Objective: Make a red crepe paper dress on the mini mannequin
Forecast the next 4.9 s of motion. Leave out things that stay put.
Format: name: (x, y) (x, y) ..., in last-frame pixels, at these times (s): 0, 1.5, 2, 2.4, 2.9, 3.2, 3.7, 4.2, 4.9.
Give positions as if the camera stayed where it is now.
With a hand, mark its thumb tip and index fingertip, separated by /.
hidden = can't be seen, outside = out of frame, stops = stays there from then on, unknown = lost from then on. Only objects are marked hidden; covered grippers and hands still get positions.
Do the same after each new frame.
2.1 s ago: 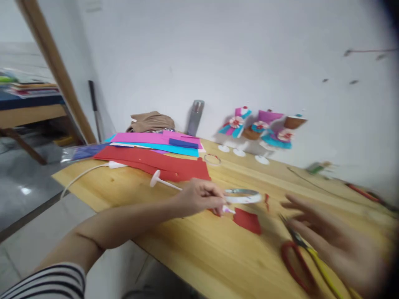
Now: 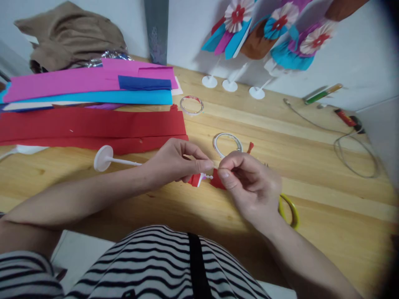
small strip of tape: (215, 168) (206, 167) (207, 169) (205, 169) (200, 169) hidden hidden hidden hidden
left hand: (217, 167)/(209, 173) (191, 170)/(188, 177) (197, 172)/(192, 176) (196, 172)/(189, 180) (194, 175)/(188, 180) (195, 175)/(188, 181) (195, 175)/(188, 181) (196, 176)/(190, 182) (188, 165)/(187, 176)
right hand: (219, 169)/(224, 180) (212, 166)/(214, 174) (214, 169)/(216, 177) (212, 170)/(215, 177) (207, 172)/(209, 178) (204, 175)/(204, 183) stops

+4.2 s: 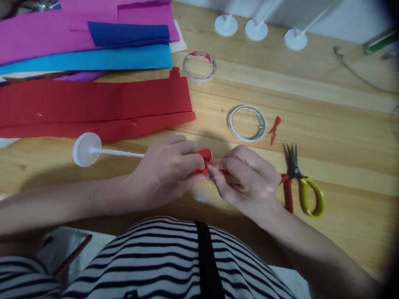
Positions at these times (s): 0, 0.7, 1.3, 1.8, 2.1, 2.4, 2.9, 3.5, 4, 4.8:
left hand: (205, 169)/(198, 175) (194, 155)/(194, 167) (198, 157)/(193, 169) (196, 157)/(194, 169) (198, 158)/(191, 171) (196, 158)/(193, 172) (200, 156)/(193, 169) (202, 157)/(197, 170) (202, 156)/(199, 164) (201, 156)/(194, 164)

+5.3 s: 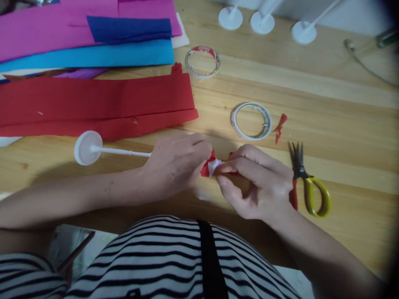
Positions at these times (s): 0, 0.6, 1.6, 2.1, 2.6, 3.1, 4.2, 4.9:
left hand: (201, 154)/(198, 162) (203, 155)/(199, 165) (201, 156)/(204, 162) (206, 156)/(202, 165) (203, 151)/(197, 165) (203, 152)/(200, 159) (195, 152)/(208, 149) (198, 153)/(207, 153)
right hand: (216, 175)/(220, 175) (218, 160)/(218, 163) (226, 161)/(224, 164) (221, 157)/(224, 162) (220, 156)/(226, 164) (221, 157)/(225, 167) (223, 162)/(217, 168) (222, 164)/(217, 171)

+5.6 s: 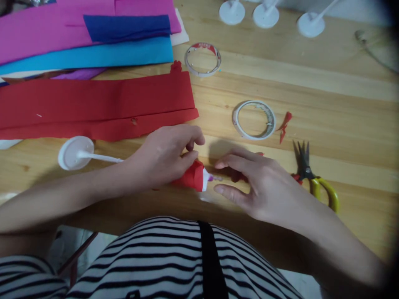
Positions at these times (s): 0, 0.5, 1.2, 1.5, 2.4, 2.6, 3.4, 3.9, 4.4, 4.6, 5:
white mini mannequin with red paper bodice: (187, 175) (170, 181) (200, 156) (202, 157) (203, 156) (205, 155) (197, 141) (205, 153) (208, 166) (209, 170) (207, 176)
left hand: (192, 152)/(198, 148) (154, 185)/(154, 179) (176, 160)/(184, 158) (180, 158)/(185, 160) (182, 158)/(192, 158) (184, 158)/(193, 157) (192, 154)/(192, 131) (196, 163)/(210, 124) (199, 171)/(215, 134) (200, 176)/(216, 141) (200, 179)/(211, 145)
right hand: (213, 182)/(216, 173) (217, 178)/(218, 181) (216, 182)/(202, 163) (215, 177)/(204, 163) (214, 174)/(200, 163) (210, 172)/(201, 156) (235, 167)/(227, 162) (244, 152)/(229, 132) (230, 179)/(225, 147) (233, 174)/(226, 152) (241, 191)/(230, 162)

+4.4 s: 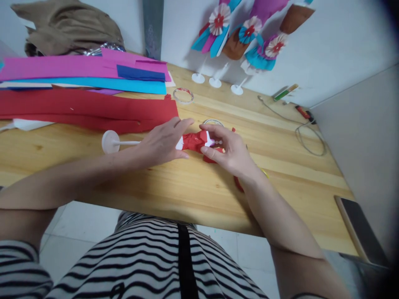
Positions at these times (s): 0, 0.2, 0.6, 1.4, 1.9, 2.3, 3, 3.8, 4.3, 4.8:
white mini mannequin with red paper bodice: (188, 142) (189, 144) (188, 146) (185, 143) (190, 146) (190, 140) (199, 148) (197, 144) (199, 144) hidden
left hand: (183, 148)/(191, 123) (184, 150)/(191, 125) (184, 152)/(189, 128) (181, 155)/(185, 122) (185, 161)/(189, 124) (190, 142)/(189, 149) (200, 153)/(199, 155) (198, 142)/(204, 153) (197, 150)/(209, 138) unknown
right hand: (200, 147)/(196, 130) (202, 146)/(197, 132) (205, 150)/(198, 133) (211, 138)/(206, 134) (234, 121)/(224, 119) (248, 159)/(255, 165) (232, 122)/(234, 133) (234, 131)/(228, 118) (230, 140)/(219, 126) (255, 129)/(262, 111)

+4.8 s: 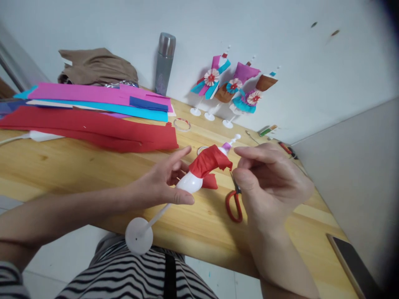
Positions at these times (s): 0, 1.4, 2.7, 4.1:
white mini mannequin with red paper bodice: hidden (184, 158) (182, 169) (182, 172)
scissors with red and yellow handles: (236, 196) (239, 194) (212, 170) (215, 169)
right hand: (233, 161)/(234, 150) (237, 189)/(243, 180) (204, 178)/(208, 161) (217, 174)/(214, 160)

